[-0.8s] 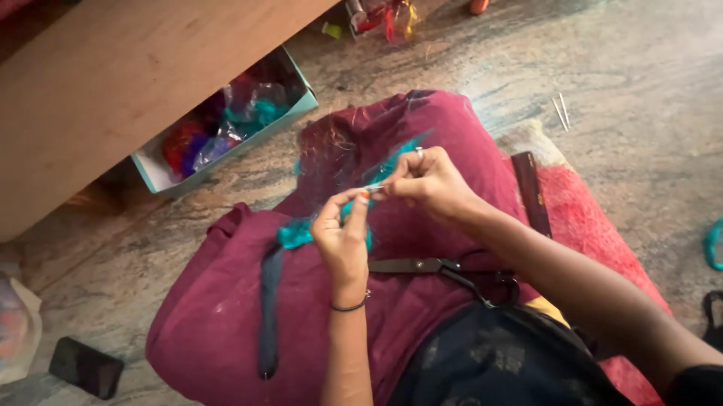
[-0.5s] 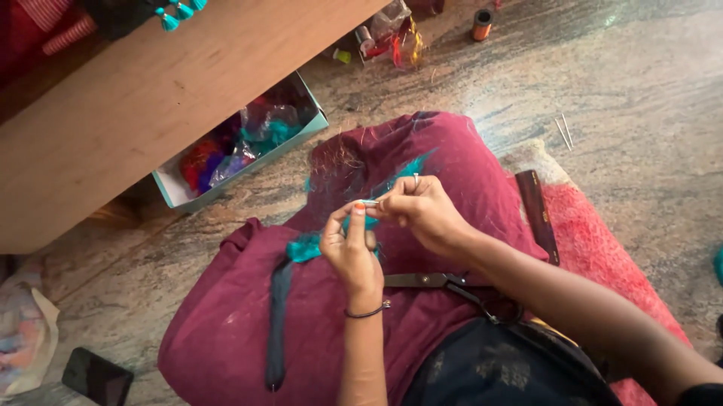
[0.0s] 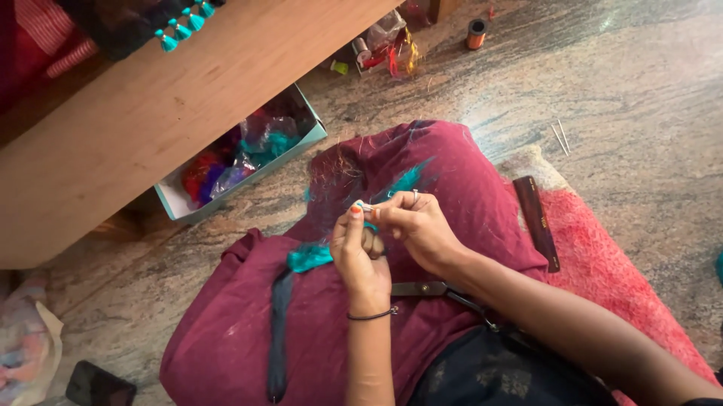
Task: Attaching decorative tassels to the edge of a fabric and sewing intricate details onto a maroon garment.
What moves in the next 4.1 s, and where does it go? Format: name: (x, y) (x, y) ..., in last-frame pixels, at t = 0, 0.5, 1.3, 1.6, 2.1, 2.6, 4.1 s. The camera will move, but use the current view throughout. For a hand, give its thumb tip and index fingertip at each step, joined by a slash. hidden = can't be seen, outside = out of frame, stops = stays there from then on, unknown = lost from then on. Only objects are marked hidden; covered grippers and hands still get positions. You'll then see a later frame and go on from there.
teal silk thread strand: (368, 223) (389, 211) (447, 194) (456, 201) (456, 202) (459, 193) (456, 183)
thin metal needle: (368, 209) (394, 204) (458, 220) (471, 225) (472, 225) (475, 212) (458, 189)
left hand: (351, 212)/(358, 212) (376, 199)/(382, 197) (441, 183)/(441, 179) (472, 208)/(460, 189) (475, 206)/(466, 193) (461, 189)/(459, 197) (451, 181)/(441, 175)
right hand: (380, 213)/(383, 217) (405, 205)/(400, 200) (455, 189)/(451, 192) (461, 192)/(458, 198) (464, 194)/(461, 198) (471, 195)/(463, 188) (464, 198)/(457, 202)

